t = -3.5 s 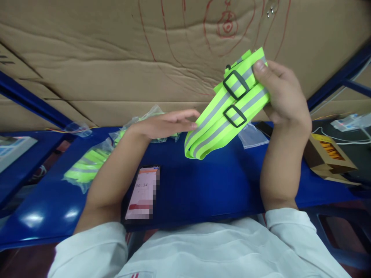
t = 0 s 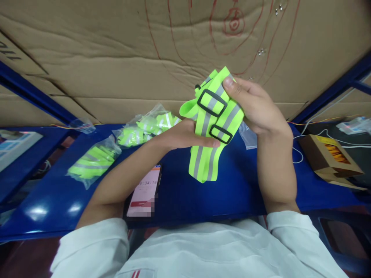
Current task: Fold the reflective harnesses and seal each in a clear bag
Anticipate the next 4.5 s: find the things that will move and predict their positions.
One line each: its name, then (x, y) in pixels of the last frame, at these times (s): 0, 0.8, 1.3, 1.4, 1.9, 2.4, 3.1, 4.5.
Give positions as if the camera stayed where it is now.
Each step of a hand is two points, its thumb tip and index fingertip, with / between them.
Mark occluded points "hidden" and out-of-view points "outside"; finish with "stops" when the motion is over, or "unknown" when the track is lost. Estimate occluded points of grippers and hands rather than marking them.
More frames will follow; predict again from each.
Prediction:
neon reflective harness with black buckles: (213, 122) (211, 123) (220, 119) (224, 112) (216, 120) (212, 124) (217, 122) (212, 120)
left hand: (222, 147)/(223, 130) (213, 147)/(218, 140) (207, 133)/(213, 109) (204, 114)/(199, 91) (212, 116)/(202, 116) (215, 118)/(213, 117) (216, 119)/(211, 114) (214, 138)/(211, 135)
right hand: (221, 76)/(211, 93) (217, 83)/(210, 101) (231, 79)/(221, 84) (236, 76)/(226, 77) (224, 77)/(219, 79) (217, 82)/(217, 80) (220, 79)/(216, 81) (220, 74)/(211, 82)

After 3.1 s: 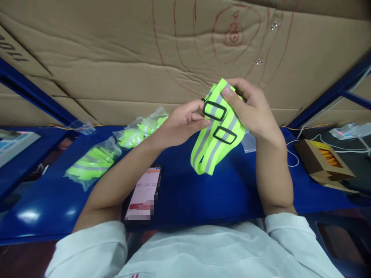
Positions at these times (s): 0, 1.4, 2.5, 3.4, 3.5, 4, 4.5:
neon reflective harness with black buckles: (218, 126) (213, 124) (211, 131) (203, 125) (199, 131) (201, 132) (206, 120)
left hand: (217, 123)/(213, 118) (215, 141)/(212, 138) (221, 160)/(229, 146) (214, 145)/(211, 147) (214, 147)/(211, 150) (219, 149)/(211, 154) (216, 144)/(214, 148)
right hand: (222, 86)/(218, 88) (222, 82)/(213, 89) (217, 82)/(206, 87) (212, 87)/(203, 98) (206, 94)/(197, 103) (209, 133)/(191, 108) (203, 118)/(204, 117)

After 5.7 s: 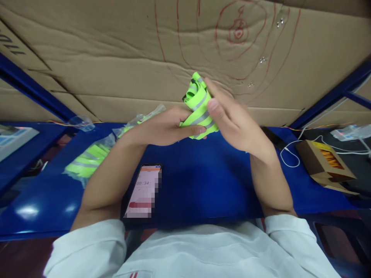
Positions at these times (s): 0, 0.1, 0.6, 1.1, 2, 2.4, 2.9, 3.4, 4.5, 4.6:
neon reflective harness with black buckles: (199, 108) (199, 108) (203, 104) (207, 99) (280, 136) (237, 164) (212, 172) (211, 178) (212, 173) (211, 176)
clear zip bag: (261, 138) (261, 138) (261, 138) (253, 136) (248, 135) (210, 147) (177, 153) (180, 154) (184, 150) (180, 149)
left hand: (204, 132)/(200, 139) (203, 131)/(198, 138) (206, 123)/(193, 133) (215, 110)/(202, 87) (252, 150)/(248, 149) (215, 162)/(211, 164) (197, 165)/(195, 168) (201, 173)/(201, 173) (203, 187)/(211, 168) (202, 186)/(211, 162)
right hand: (201, 108)/(194, 87) (188, 127)/(193, 84) (193, 109)/(198, 90) (200, 110)/(198, 94) (279, 136)/(275, 132) (238, 169)/(228, 160) (205, 173)/(202, 169) (207, 184)/(201, 169) (205, 178)/(212, 164) (205, 183)/(211, 165)

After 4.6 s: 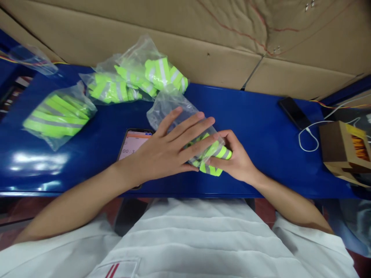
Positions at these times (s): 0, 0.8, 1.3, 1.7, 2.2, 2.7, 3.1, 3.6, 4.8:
neon reflective harness with black buckles: (212, 154) (223, 146) (223, 137) (192, 131) (214, 153) (209, 167) (202, 175) (202, 176) (201, 180)
clear zip bag: (176, 114) (184, 115) (190, 112) (191, 127) (226, 165) (211, 158) (200, 168) (199, 170) (199, 174)
left hand: (199, 163)/(215, 138) (210, 154)/(234, 127) (218, 149)/(243, 130) (227, 172)/(251, 142) (223, 169)/(243, 121) (198, 149)/(199, 143) (190, 145)/(187, 146) (187, 147)/(187, 148) (191, 151)/(192, 151)
right hand: (204, 161)/(214, 140) (220, 137)/(223, 128) (226, 133)/(221, 122) (210, 151)/(217, 143) (236, 147)/(234, 142) (225, 142)/(216, 127) (215, 144)/(217, 144) (218, 143)/(220, 145) (209, 152)/(212, 152)

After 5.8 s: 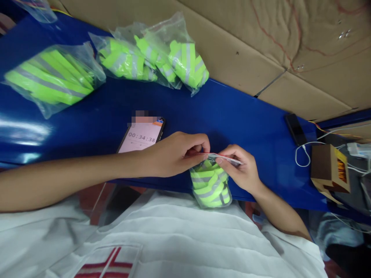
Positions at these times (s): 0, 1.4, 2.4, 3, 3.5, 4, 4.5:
neon reflective harness with black buckles: (210, 185) (208, 186) (208, 181) (205, 178) (212, 155) (213, 139) (212, 138)
clear zip bag: (211, 179) (208, 183) (208, 176) (208, 169) (214, 147) (213, 146) (211, 145)
left hand: (207, 156)/(204, 159) (202, 158)/(202, 160) (202, 149)/(210, 149) (203, 140)/(203, 141) (206, 124)/(202, 130) (204, 181)/(208, 183) (204, 171)/(203, 175)
right hand: (216, 160)/(218, 161) (216, 166)/(208, 158) (224, 159)/(217, 150) (232, 157)/(222, 156) (239, 188)/(231, 176) (213, 185)/(218, 176) (210, 174)/(211, 175)

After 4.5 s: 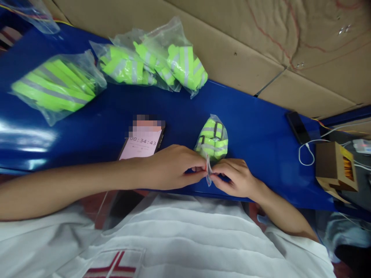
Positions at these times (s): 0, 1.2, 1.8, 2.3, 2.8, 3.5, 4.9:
neon reflective harness with black buckles: (213, 139) (220, 152) (223, 132) (222, 122) (226, 131) (222, 93) (224, 61)
clear zip bag: (212, 147) (234, 155) (230, 131) (225, 122) (230, 129) (222, 86) (225, 52)
bagged neon reflective harness: (187, 66) (187, 66) (187, 66) (187, 66) (187, 66) (187, 66) (222, 162)
left hand: (206, 173)/(205, 177) (202, 169)/(223, 144) (206, 144)/(205, 113) (205, 128)/(204, 97) (204, 135)/(206, 109) (114, 44)/(112, 28) (198, 161)/(209, 158)
right hand: (212, 176)/(212, 176) (254, 140)/(253, 145) (251, 134)/(244, 134) (254, 135)/(249, 127) (253, 133)/(256, 127) (223, 53)/(223, 57) unknown

